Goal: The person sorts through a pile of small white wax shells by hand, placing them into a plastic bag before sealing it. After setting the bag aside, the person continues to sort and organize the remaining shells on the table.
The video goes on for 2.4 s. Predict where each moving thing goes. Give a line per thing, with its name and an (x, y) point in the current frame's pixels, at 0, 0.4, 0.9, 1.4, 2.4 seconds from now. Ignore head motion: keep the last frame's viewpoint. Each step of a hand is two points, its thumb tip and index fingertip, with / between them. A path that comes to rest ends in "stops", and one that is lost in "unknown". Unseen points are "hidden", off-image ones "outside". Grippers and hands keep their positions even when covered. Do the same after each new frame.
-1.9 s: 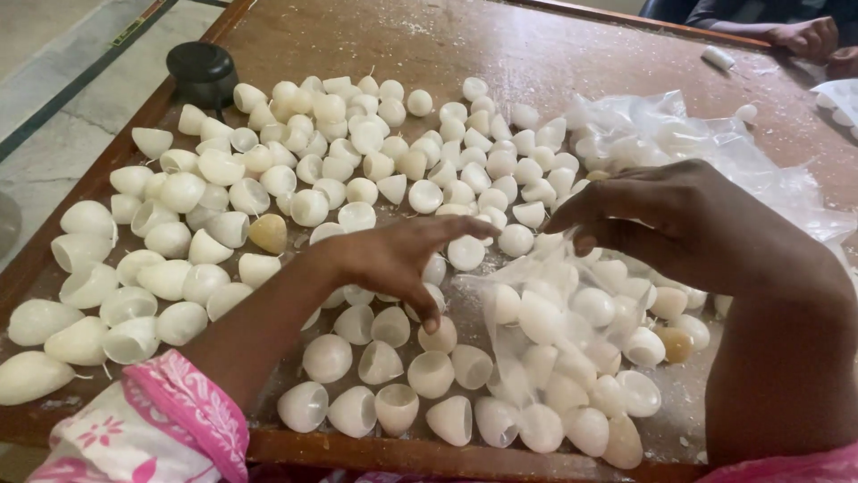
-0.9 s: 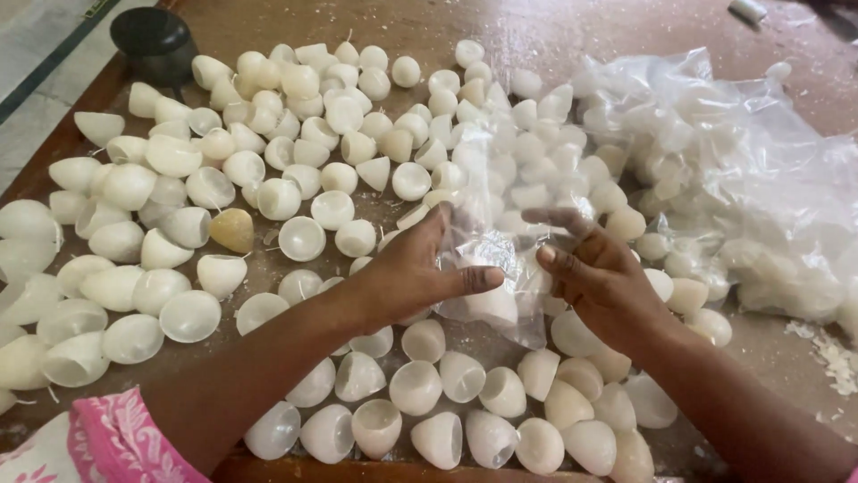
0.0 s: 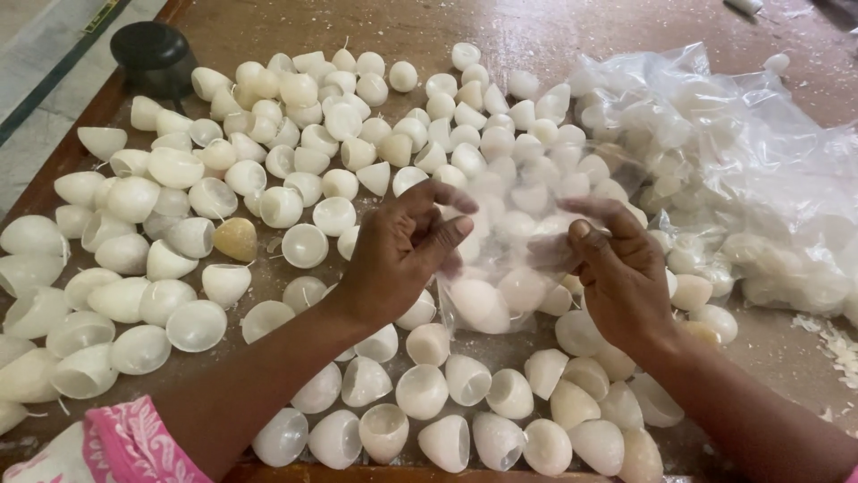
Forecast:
clear zip bag with wax shells: (509, 255) (516, 274) (511, 264) (505, 267) hidden
left hand: (467, 223)/(472, 219) (443, 235)/(472, 237) (461, 238)/(467, 224) (440, 229)/(458, 239) (448, 250)/(459, 252)
right hand: (583, 228)/(562, 215) (598, 234)/(592, 234) (563, 245)/(565, 202) (595, 246)/(574, 239) outside

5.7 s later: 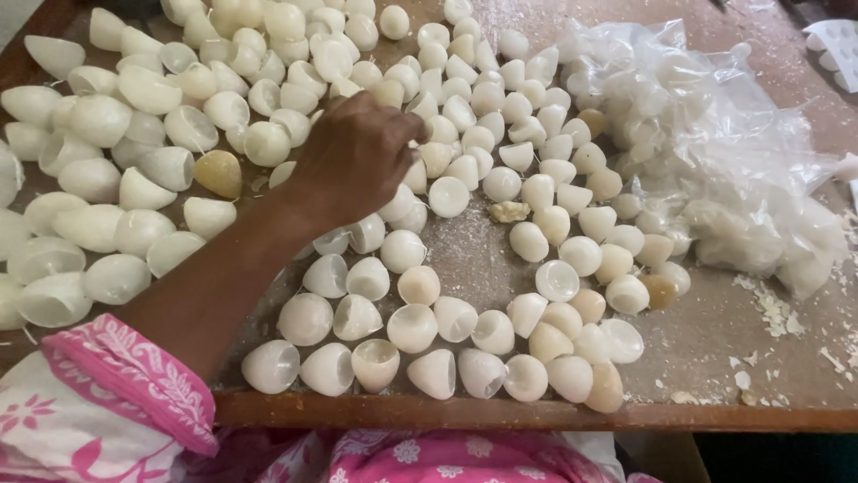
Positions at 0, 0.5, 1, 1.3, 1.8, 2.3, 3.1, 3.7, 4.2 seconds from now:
clear zip bag: hidden (494, 222) (508, 182) (492, 185) (508, 230) (507, 222) (507, 217) (489, 190) (485, 207)
left hand: (417, 155)/(417, 140) (448, 165)/(475, 129) (447, 149)/(442, 141) (428, 112)/(415, 73) (505, 237)/(511, 211) (518, 238)/(506, 222) (507, 216)/(478, 223) (479, 182)/(494, 167) (465, 212)/(512, 171)

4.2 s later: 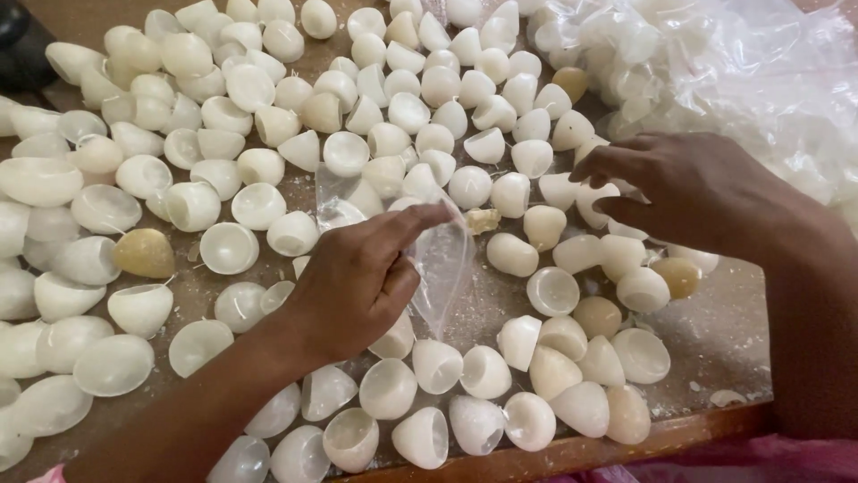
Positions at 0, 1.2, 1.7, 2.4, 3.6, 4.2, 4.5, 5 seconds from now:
clear zip bag: (422, 248) (404, 237) (443, 249) (437, 252) (435, 274) (434, 288) (441, 284) (466, 273)
cream wax shell: (544, 225) (449, 300) (448, 258) (441, 273) (411, 281) (412, 288) hidden hidden
white wax shell: (512, 254) (512, 254) (512, 254) (520, 246) (452, 305) (450, 309) hidden hidden
left hand: (402, 258)/(445, 199) (464, 337)/(488, 245) (413, 285)/(460, 216) (428, 306)/(462, 217) (401, 253)/(407, 243) (414, 263)/(417, 250) (417, 260)/(410, 245) (406, 269)/(421, 277)
right hand: (607, 209)/(586, 175) (468, 346)/(465, 324) (509, 260)/(505, 252) (519, 262)/(525, 220) (499, 295)/(495, 296) (508, 322)/(503, 307) (494, 325)/(483, 310) (522, 292)/(540, 271)

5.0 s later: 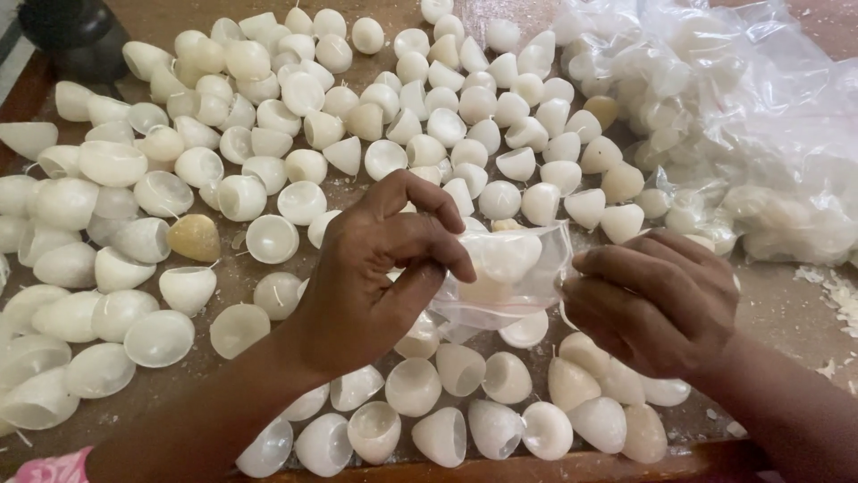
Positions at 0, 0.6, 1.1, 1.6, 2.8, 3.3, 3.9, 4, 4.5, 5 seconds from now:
clear zip bag: (499, 275) (480, 290) (482, 305) (480, 273) (483, 228) (493, 227) (488, 252) (506, 251) (475, 260) (485, 261)
white wax shell: (507, 377) (508, 389) (495, 307) hidden hidden hidden hidden hidden hidden hidden
white wax shell: (622, 223) (622, 223) (622, 223) (622, 223) (622, 223) (620, 226) (520, 258) hidden hidden hidden
left hand: (443, 265)/(459, 273) (427, 247)/(455, 253) (449, 283)/(479, 262) (442, 297)/(447, 291) (442, 227)/(422, 220) (432, 230)/(424, 222) (485, 317)/(458, 319) (483, 306)/(451, 296) (426, 238)/(423, 231) (430, 226)/(411, 200)
right hand: (549, 299)/(569, 280) (527, 405)/(492, 378) (534, 351)/(533, 308) (530, 294)/(537, 274) (608, 206)/(603, 189) (627, 245)/(621, 220) (537, 281)/(555, 265) (538, 283)/(546, 251) (560, 240)/(558, 231) (591, 236)/(608, 191)

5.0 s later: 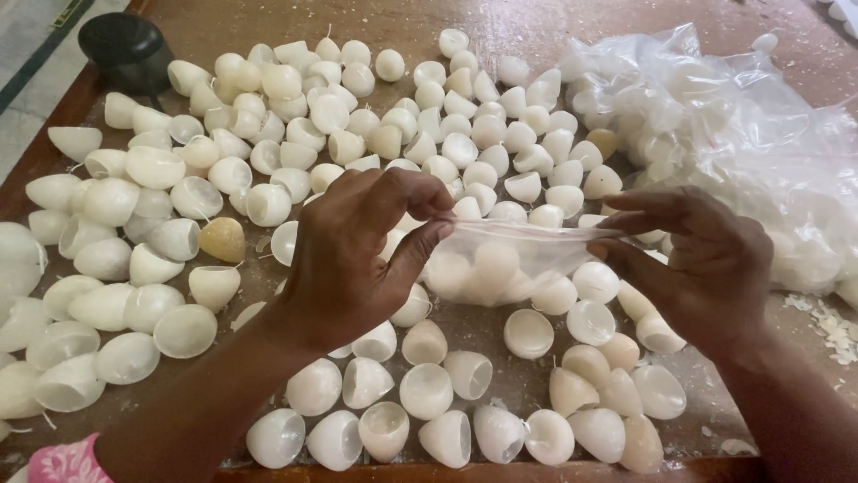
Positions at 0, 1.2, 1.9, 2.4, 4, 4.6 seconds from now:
clear zip bag: (499, 262) (510, 276) (510, 286) (515, 284) hidden hidden
left hand: (452, 225)/(438, 199) (470, 260)/(447, 222) (494, 305)/(490, 289) (500, 297)/(495, 292) (456, 248)/(466, 236) (448, 308)/(459, 244)
right hand: (597, 245)/(613, 204) (562, 280)/(599, 232) (532, 310)/(550, 290) (540, 300)/(547, 289) (825, 148)/(818, 142) (550, 250)/(550, 194)

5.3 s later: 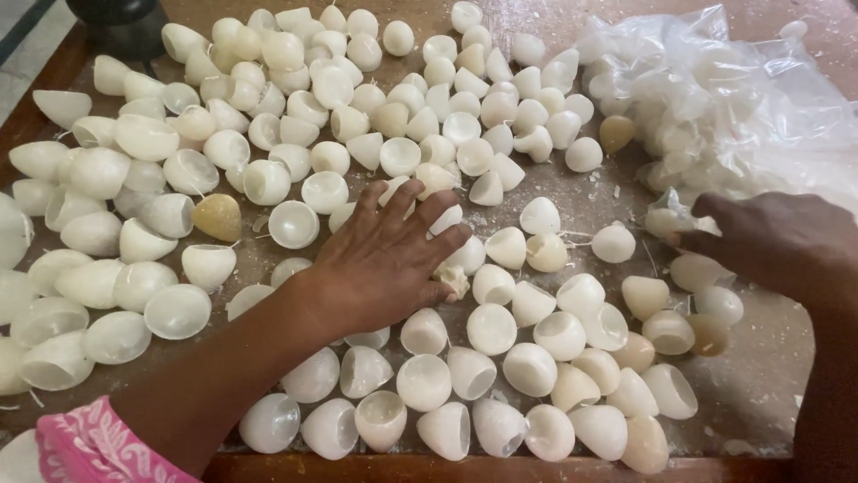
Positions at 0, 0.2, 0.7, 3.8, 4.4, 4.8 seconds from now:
empty clear zip bag: hidden hidden hidden hidden (518, 203) (504, 215)
left hand: (451, 299)/(466, 227) (450, 298)/(467, 222) (448, 299)/(463, 227) (488, 282)/(494, 184) (438, 207)/(437, 183) (422, 173)/(423, 180)
right hand: (672, 233)/(698, 222) (644, 256)/(676, 237) (664, 236)/(664, 214) unknown

